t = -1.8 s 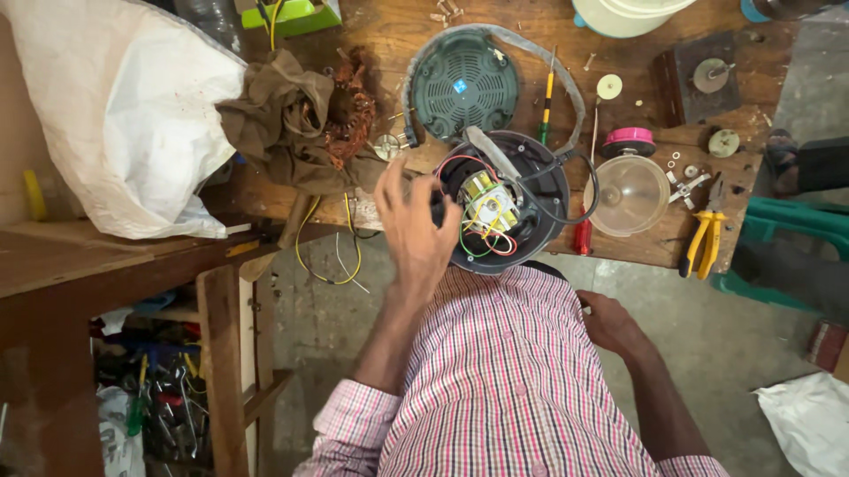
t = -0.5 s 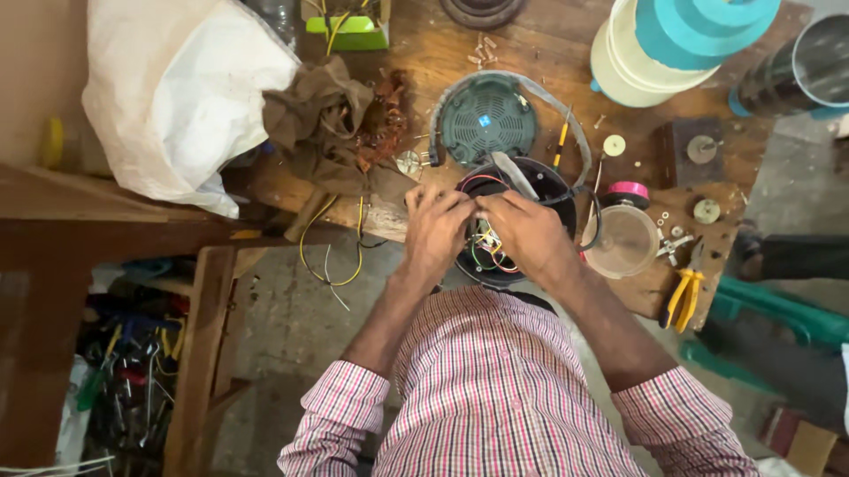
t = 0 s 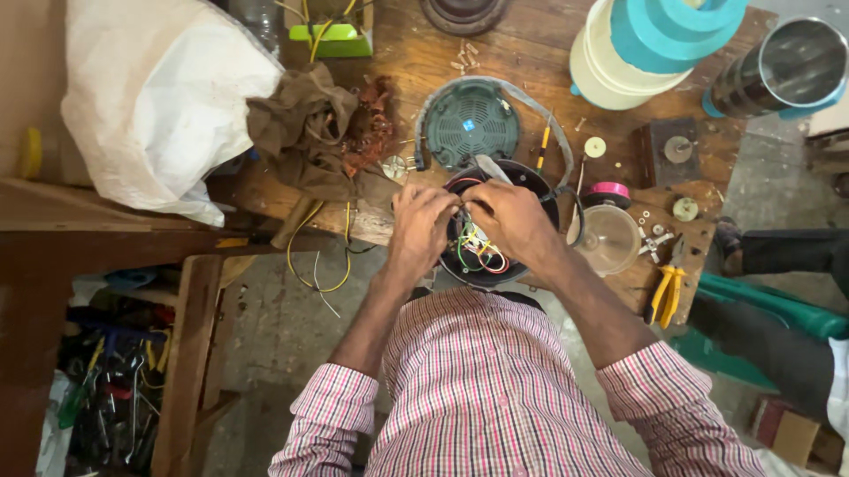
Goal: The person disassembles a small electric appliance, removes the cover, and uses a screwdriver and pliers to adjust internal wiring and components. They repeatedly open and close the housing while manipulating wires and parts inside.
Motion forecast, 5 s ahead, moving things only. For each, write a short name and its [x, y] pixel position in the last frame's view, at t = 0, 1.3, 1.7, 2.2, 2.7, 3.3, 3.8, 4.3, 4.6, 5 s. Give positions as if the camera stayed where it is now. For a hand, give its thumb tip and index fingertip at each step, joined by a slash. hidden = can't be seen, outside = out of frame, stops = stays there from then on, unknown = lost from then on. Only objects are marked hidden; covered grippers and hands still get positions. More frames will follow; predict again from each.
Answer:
yellow-handled pliers: [669, 280] [669, 280] [680, 275] [695, 270] [529, 235] [523, 235] [523, 238] [591, 247] [666, 307] [652, 279]
left hand: [455, 210]/[458, 200] [453, 212]/[455, 201] [463, 222]/[466, 210] [465, 218]/[470, 210] [452, 223]/[461, 217] [448, 224]/[459, 216] [451, 228]/[460, 221] [434, 226]/[435, 198] [384, 320]/[390, 337] [410, 350]/[412, 348]
right hand: [470, 208]/[468, 200] [504, 213]/[511, 189] [652, 265]/[696, 272] [648, 281]/[657, 280] [576, 268]/[554, 231] [572, 266]/[545, 229] [570, 257]/[557, 240] [596, 279]/[607, 253] [646, 298]/[662, 303] [643, 292]/[658, 286]

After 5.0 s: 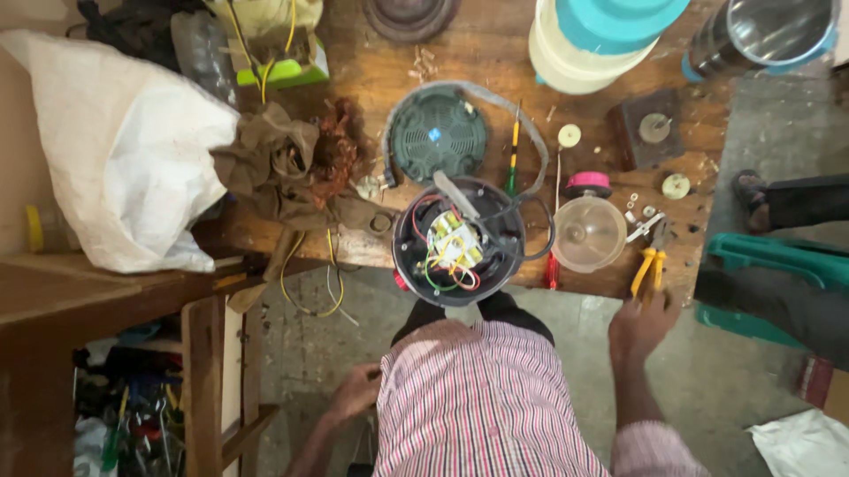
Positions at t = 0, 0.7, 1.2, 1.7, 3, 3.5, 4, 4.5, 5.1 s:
dark mobile phone: hidden hidden [355, 415] [318, 406] [373, 373] hidden hidden hidden hidden
small black oval case: hidden hidden hidden hidden hidden hidden [590, 350] [512, 350] [484, 338]
left hand: [402, 370]/[408, 365] [407, 339]/[404, 305] [379, 388]/[379, 370] [349, 395]/[331, 379] [358, 390]/[361, 344] [362, 418]/[366, 397] [375, 384]/[380, 363] [394, 363]/[393, 333] [458, 317]/[471, 319]
right hand: [629, 286]/[645, 278] [528, 375]/[528, 351] [488, 361]/[490, 336] [477, 366]/[475, 346] [487, 410]/[494, 384] [508, 402]/[516, 371] [578, 376]/[591, 337] [515, 384]/[523, 329] [483, 379]/[487, 346]

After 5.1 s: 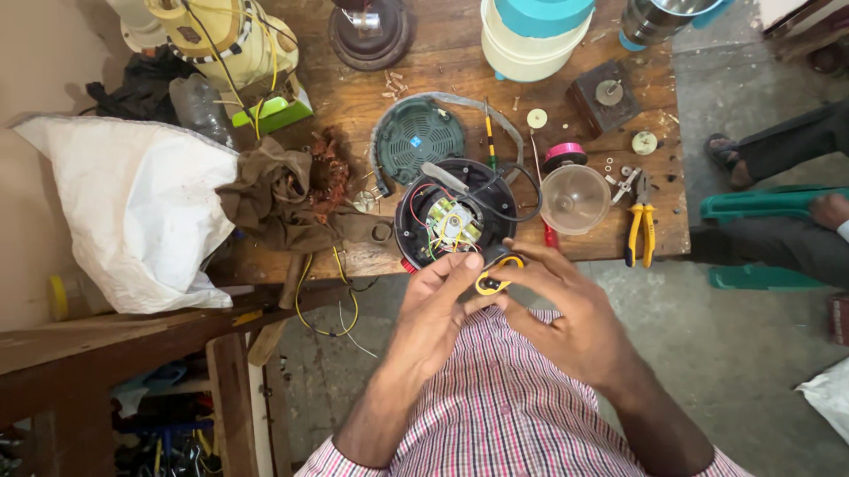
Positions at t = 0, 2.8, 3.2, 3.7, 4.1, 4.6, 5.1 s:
small black oval case: [497, 273] [441, 290] [504, 302] hidden hidden hidden hidden
left hand: [470, 262]/[483, 264] [428, 304]/[425, 283] [418, 314]/[422, 300] [406, 348]/[407, 341] [418, 357]/[419, 329] [390, 362]/[392, 339] [422, 380]/[412, 355]
right hand: [504, 307]/[501, 274] outside/[337, 455] [502, 313]/[499, 298] [562, 356]/[548, 343] [554, 343]/[556, 331] [553, 328]/[552, 305] [533, 326]/[535, 304]

